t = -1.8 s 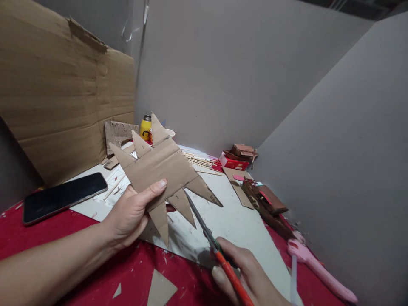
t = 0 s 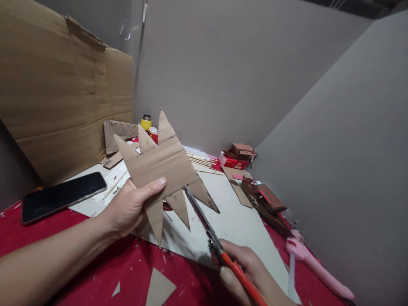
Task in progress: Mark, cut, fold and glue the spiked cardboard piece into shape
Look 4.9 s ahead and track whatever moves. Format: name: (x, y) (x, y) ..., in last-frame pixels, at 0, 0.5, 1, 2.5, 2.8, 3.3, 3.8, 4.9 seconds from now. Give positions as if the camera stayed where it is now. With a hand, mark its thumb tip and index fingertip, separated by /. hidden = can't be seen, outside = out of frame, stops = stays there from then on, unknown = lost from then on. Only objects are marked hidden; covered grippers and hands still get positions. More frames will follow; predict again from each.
spiked cardboard piece: (161, 167) (162, 168) (162, 170) (164, 170) (156, 157) (161, 165) (161, 166) (163, 173)
left hand: (170, 179)/(168, 163) (169, 177)/(167, 161) (172, 178)/(171, 160) (167, 182)/(171, 167) (164, 171)/(166, 154) (169, 175)/(168, 159) (168, 177)/(167, 162) (166, 182)/(172, 176)

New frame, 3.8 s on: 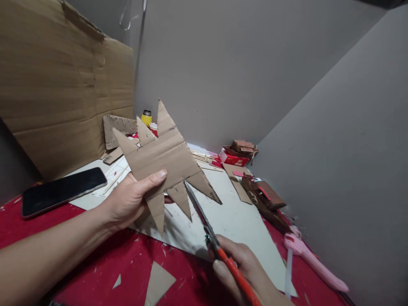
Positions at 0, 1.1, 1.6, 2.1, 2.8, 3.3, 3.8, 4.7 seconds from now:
spiked cardboard piece: (161, 162) (163, 168) (164, 166) (164, 169) (162, 166) (161, 164) (165, 168) (164, 172)
left hand: (169, 172)/(167, 157) (166, 177)/(173, 172) (168, 178)/(173, 171) (166, 178)/(174, 174) (164, 177)/(172, 170) (164, 175)/(170, 165) (167, 179)/(173, 168) (165, 181)/(175, 176)
right hand: (208, 260)/(219, 270) (205, 258)/(223, 264) (208, 259)/(222, 266) (208, 255)/(226, 269) (210, 260)/(222, 264) (210, 255)/(223, 263) (208, 257)/(224, 263) (210, 254)/(227, 262)

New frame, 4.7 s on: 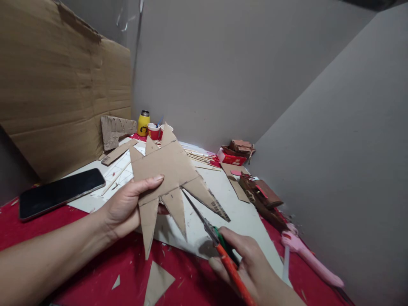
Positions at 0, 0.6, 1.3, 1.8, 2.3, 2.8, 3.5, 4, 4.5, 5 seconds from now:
left hand: (163, 181)/(173, 176) (162, 178)/(171, 172) (165, 179)/(172, 176) (164, 179)/(173, 176) (162, 181)/(171, 176) (161, 180)/(169, 175) (164, 180)/(170, 170) (167, 179)/(169, 165) stops
right hand: (208, 253)/(225, 260) (209, 255)/(224, 262) (208, 257)/(223, 262) (207, 255)/(225, 264) (207, 244)/(226, 255) (211, 240)/(230, 248) (208, 253)/(223, 257) (211, 251)/(225, 257) (210, 251)/(226, 258) (211, 254)/(228, 265)

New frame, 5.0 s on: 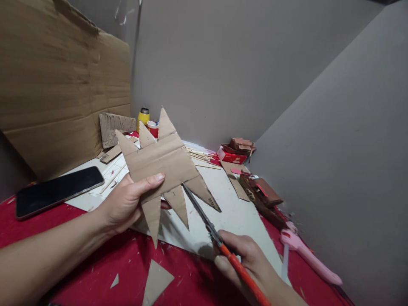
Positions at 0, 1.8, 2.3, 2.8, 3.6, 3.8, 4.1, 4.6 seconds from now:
spiked cardboard piece: (161, 167) (160, 165) (161, 165) (153, 156) (160, 162) (160, 162) (158, 161) (161, 164)
scissors with orange and green handles: (214, 233) (217, 239) (218, 240) (219, 242) (210, 235) stops
left hand: (167, 177)/(169, 164) (169, 176)/(166, 154) (169, 175)/(166, 153) (161, 165)/(158, 143) (166, 174)/(166, 156) (165, 174)/(164, 156) (164, 173)/(163, 157) (167, 177)/(168, 162)
right hand: (210, 254)/(227, 264) (230, 264)/(235, 281) unknown

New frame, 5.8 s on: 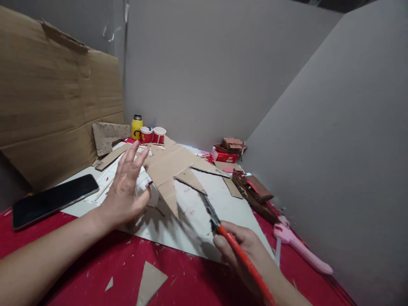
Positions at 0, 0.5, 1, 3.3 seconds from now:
spiked cardboard piece: (168, 164) (152, 181) (153, 182) (137, 251)
scissors with orange and green handles: (214, 218) (197, 224) (197, 223) hidden
left hand: (149, 186)/(151, 147) (158, 211)/(172, 183) (161, 191)/(171, 190) (152, 240)/(150, 227)
right hand: (206, 235)/(224, 250) (194, 248)/(212, 259) (197, 249)/(212, 255) unknown

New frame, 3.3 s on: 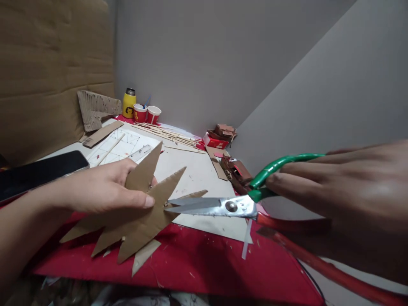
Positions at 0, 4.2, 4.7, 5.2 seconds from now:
spiked cardboard piece: (142, 216) (164, 173) (169, 178) (171, 178)
scissors with orange and green handles: hidden (199, 181) (198, 169) (198, 169)
left hand: (157, 205)/(152, 196) (164, 194)/(180, 184) (167, 200)/(180, 194) (166, 198)/(181, 192)

